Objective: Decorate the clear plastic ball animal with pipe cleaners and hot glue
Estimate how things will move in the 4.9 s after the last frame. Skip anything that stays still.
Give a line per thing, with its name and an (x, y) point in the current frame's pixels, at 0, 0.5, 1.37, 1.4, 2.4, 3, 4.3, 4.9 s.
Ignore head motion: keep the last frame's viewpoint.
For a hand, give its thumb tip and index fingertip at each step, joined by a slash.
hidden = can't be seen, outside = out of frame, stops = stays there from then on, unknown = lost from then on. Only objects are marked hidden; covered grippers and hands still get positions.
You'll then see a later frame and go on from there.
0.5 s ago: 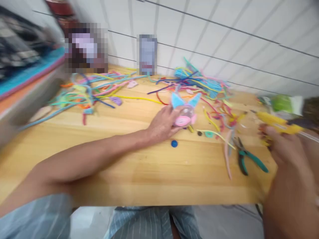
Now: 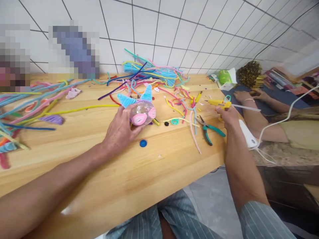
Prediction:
blue button: (143, 143) (143, 143) (145, 143) (145, 143) (157, 111) stops

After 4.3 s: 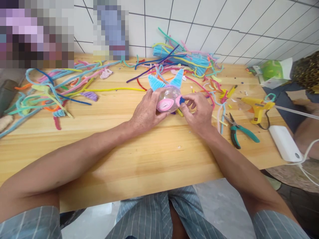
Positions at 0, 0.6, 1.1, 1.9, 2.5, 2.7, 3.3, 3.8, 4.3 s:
blue button: hidden hidden hidden (138, 122) (139, 123) (139, 124) (146, 124) (162, 106) (160, 106)
left hand: (169, 113)/(167, 90) (169, 113)/(167, 90) (171, 113)/(166, 89) (135, 118)/(134, 109) (137, 127)/(138, 123) (138, 126)/(139, 124) (145, 127)/(145, 125) (161, 108)/(160, 102) (160, 108)/(161, 101)
right hand: (182, 104)/(179, 99) (181, 103)/(179, 98) (169, 112)/(179, 89) (167, 115)/(172, 91) (165, 116)/(170, 91) stops

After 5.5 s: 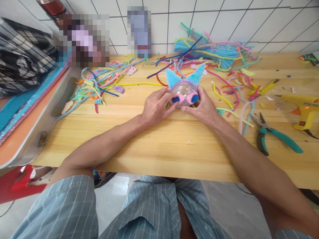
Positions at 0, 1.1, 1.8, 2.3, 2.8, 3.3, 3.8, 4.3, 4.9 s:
left hand: (176, 101)/(176, 97) (175, 100)/(176, 95) (174, 100)/(176, 96) (175, 101)/(173, 95) (174, 106)/(169, 89) (175, 104)/(175, 95) (176, 101)/(176, 94) (179, 108)/(171, 88) (180, 106)/(173, 88)

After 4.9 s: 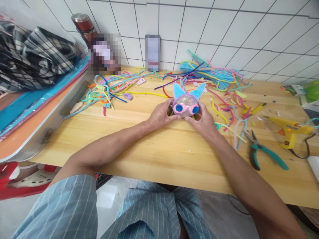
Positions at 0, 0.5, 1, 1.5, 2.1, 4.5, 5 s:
clear plastic ball animal with blue ears: (186, 104) (187, 106) (188, 107) (189, 108) (192, 111) (180, 104) (187, 108)
blue button: (196, 110) (196, 112) (199, 113) (202, 116) (207, 117) (187, 105) (197, 111)
blue button: (179, 108) (179, 110) (182, 110) (185, 114) (191, 116) (172, 104) (181, 109)
left hand: (183, 118)/(177, 101) (180, 120)/(179, 102) (185, 120)/(181, 104) (186, 122)/(182, 107) (188, 122)/(183, 112) unknown
right hand: (184, 117)/(192, 101) (185, 118)/(193, 104) (186, 119)/(196, 106) (189, 122)/(197, 110) (192, 126)/(198, 118) (177, 118)/(197, 95) (186, 117)/(202, 100)

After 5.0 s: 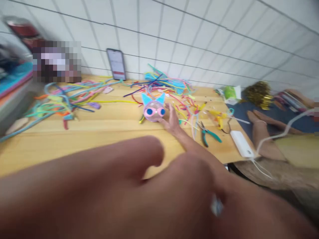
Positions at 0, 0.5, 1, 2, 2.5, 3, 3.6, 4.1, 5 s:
right hand: (155, 118)/(165, 102) (162, 117)/(170, 100) (153, 123)/(160, 106) (154, 123)/(159, 107) (156, 124)/(164, 106) (156, 124)/(161, 107) (155, 122)/(158, 106) (155, 122)/(158, 106) (157, 124)/(164, 105)

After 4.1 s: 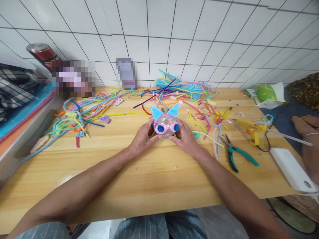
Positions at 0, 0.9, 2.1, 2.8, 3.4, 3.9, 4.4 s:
blue button: (176, 127) (177, 128) (177, 127) (177, 128) (177, 129) (180, 127) (178, 121)
left hand: (164, 136)/(161, 120) (150, 119)/(138, 132) (163, 134)/(160, 120) (161, 139)/(156, 117) (152, 131)/(155, 124) (158, 133)/(155, 123) (165, 140)/(158, 122)
right hand: (168, 136)/(171, 118) (171, 138)/(178, 116) (167, 135)/(173, 118) (179, 136)/(181, 115) unknown

